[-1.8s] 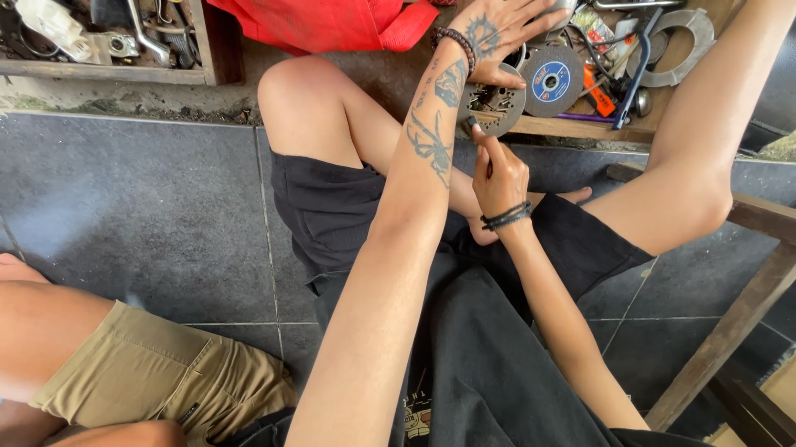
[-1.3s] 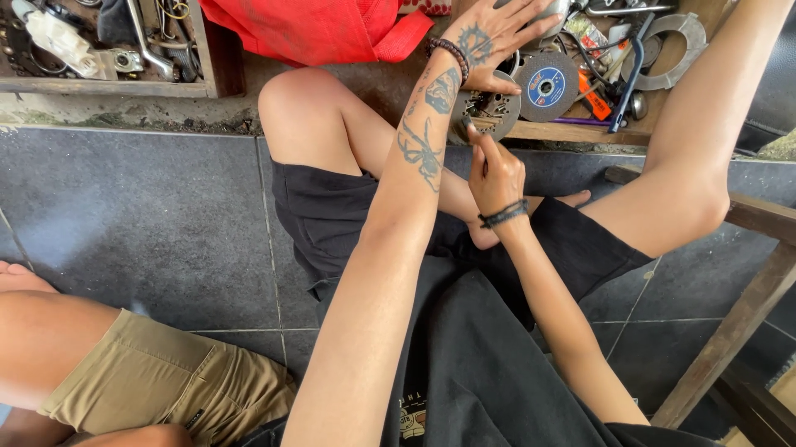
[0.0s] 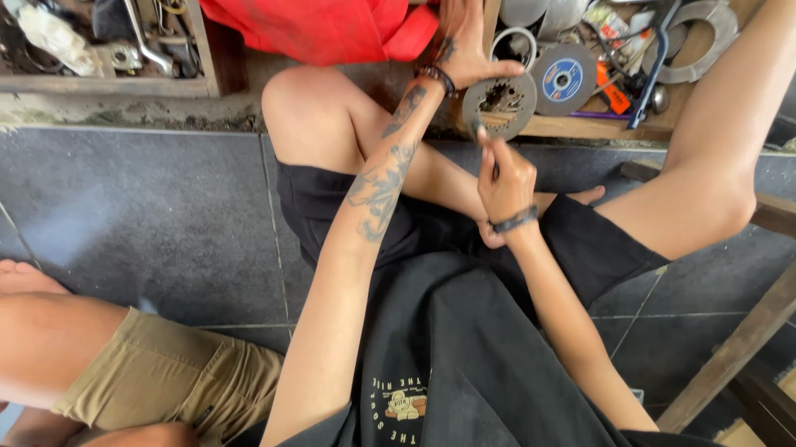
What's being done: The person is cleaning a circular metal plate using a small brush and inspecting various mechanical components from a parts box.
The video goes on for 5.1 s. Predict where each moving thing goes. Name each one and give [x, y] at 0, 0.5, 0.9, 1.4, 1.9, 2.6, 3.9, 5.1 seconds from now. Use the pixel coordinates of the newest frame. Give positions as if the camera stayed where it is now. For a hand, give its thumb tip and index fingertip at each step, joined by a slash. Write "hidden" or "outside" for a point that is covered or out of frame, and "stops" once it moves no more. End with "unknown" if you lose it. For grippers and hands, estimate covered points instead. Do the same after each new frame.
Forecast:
toothed circular metal plate: [500, 104] [500, 99] [500, 95] [501, 90] [501, 84] [495, 86] [506, 109] [495, 109]
small black wire brush: [485, 144] [482, 114] [484, 114] [483, 138] [470, 123] [483, 133] [528, 130] [528, 67]
right hand: [489, 149]/[480, 133] [486, 121]/[476, 102] [489, 124]/[479, 104] [489, 146]/[480, 126] [477, 131]/[463, 117] [489, 138]/[480, 119] [538, 135]/[533, 124] [532, 89]/[527, 71]

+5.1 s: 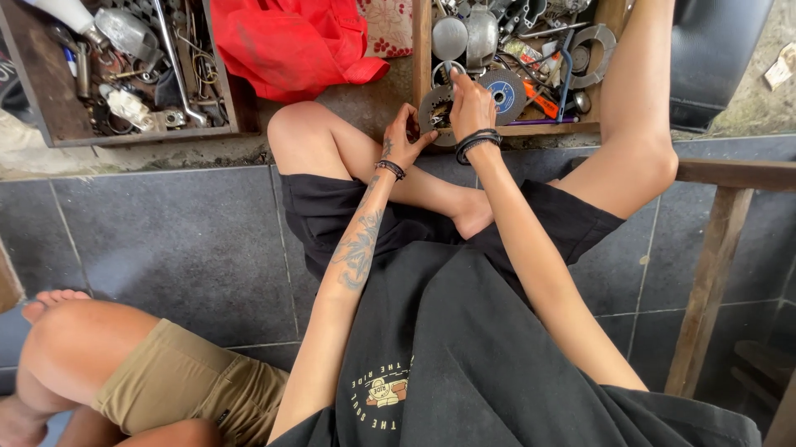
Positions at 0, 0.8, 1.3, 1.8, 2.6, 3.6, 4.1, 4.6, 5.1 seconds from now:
small black wire brush: [453, 75] [434, 89] [465, 80] [450, 72] [445, 74] [468, 50] [459, 71] [467, 85] [470, 96]
right hand: [460, 89]/[454, 78] [442, 105]/[432, 88] [462, 84]/[457, 82] [454, 76]/[448, 79] [446, 72]/[440, 76] [453, 83]/[445, 83] [463, 72]/[458, 74] [480, 77]/[475, 81] [480, 95]/[475, 94]

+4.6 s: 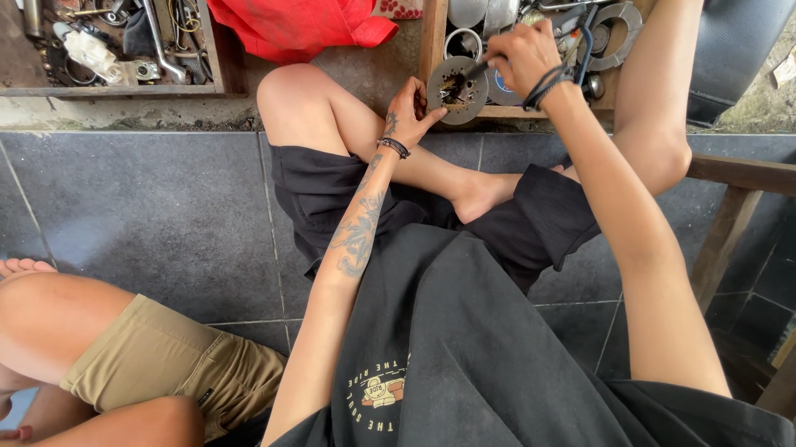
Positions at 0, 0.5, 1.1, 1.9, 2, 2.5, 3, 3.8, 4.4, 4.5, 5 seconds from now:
toothed circular metal plate: [456, 91] [456, 93] [457, 96] [460, 89] [458, 87] [460, 91] [464, 96] [431, 115] [437, 117] stops
small black wire brush: [483, 66] [486, 78] [501, 117] [486, 116] [486, 105] [489, 112] [481, 146] [494, 134] [475, 150] [474, 148] [478, 121]
left hand: [444, 111]/[424, 101] [444, 114]/[423, 101] [447, 113]/[422, 88] [450, 110]/[438, 61] [450, 108]/[438, 61] [453, 111]/[441, 64] [455, 107]/[463, 63] [415, 105]/[411, 110] [423, 104]/[419, 111] [427, 107]/[422, 111] [426, 110]/[424, 116]
right hand: [498, 58]/[492, 61] [497, 77]/[491, 76] [496, 121]/[501, 104] [483, 117]/[487, 100] [484, 105]/[489, 89] [488, 107]/[493, 94] [476, 147]/[483, 127] [497, 145]/[502, 127] [476, 150]/[489, 130] [477, 152]/[484, 134] [483, 128]/[477, 119]

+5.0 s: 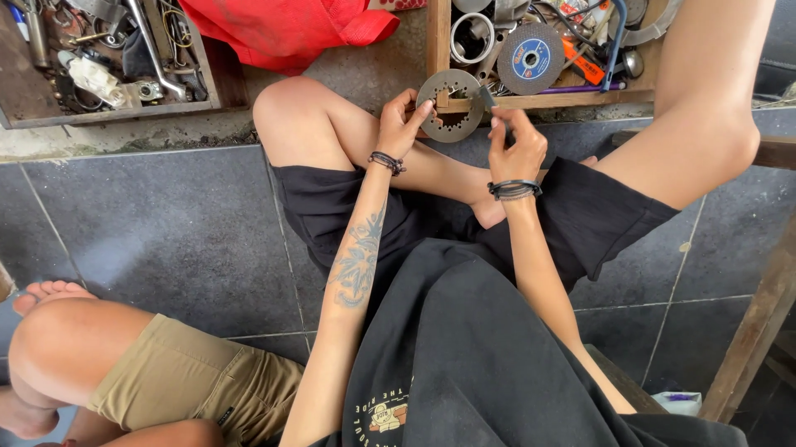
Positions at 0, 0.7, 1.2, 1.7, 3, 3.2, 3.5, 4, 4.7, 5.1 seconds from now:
small black wire brush: [494, 112] [479, 125] [474, 139] [475, 135] [478, 103] [475, 84] [474, 96] [474, 108] [472, 103] [481, 121]
left hand: [434, 103]/[433, 109] [437, 95]/[429, 114] [425, 89]/[430, 117] [428, 88]/[432, 118] [432, 94]/[429, 119] [433, 96]/[429, 112] [434, 99]/[431, 116] [435, 99]/[432, 118] [429, 92]/[428, 122] [417, 90]/[428, 120]
right hand: [500, 119]/[492, 110] [480, 139]/[475, 119] [474, 150]/[469, 135] [473, 146]/[470, 132] [480, 113]/[473, 100] [477, 104]/[473, 84] [476, 112]/[472, 94] [473, 118]/[469, 103] [470, 108]/[470, 81] [485, 134]/[476, 116]

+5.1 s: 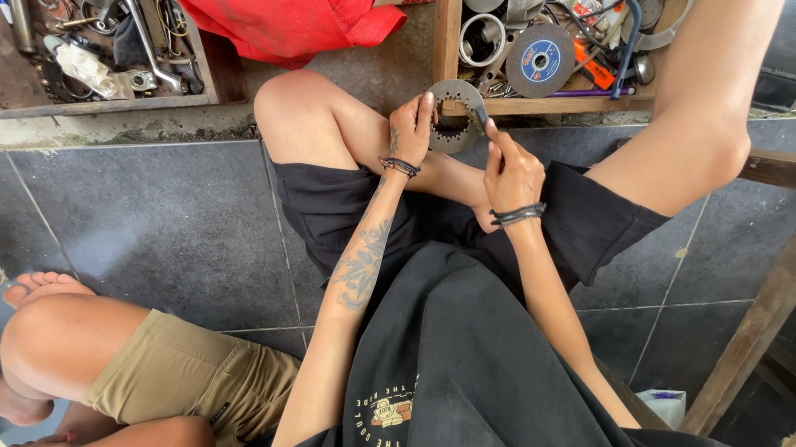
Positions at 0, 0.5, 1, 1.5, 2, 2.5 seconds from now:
small black wire brush: [489, 129] [484, 124] [491, 120] [452, 92] [473, 90] [481, 122]
left hand: [424, 94]/[433, 124] [429, 97]/[432, 122] [430, 98]/[432, 123] [425, 99]/[419, 125] [416, 103]/[413, 131] [416, 98]/[430, 133]
right hand: [493, 142]/[484, 124] [493, 139]/[485, 119] [504, 133]/[494, 117] [474, 96]/[460, 89] [472, 94]/[463, 94] [491, 128]/[485, 127]

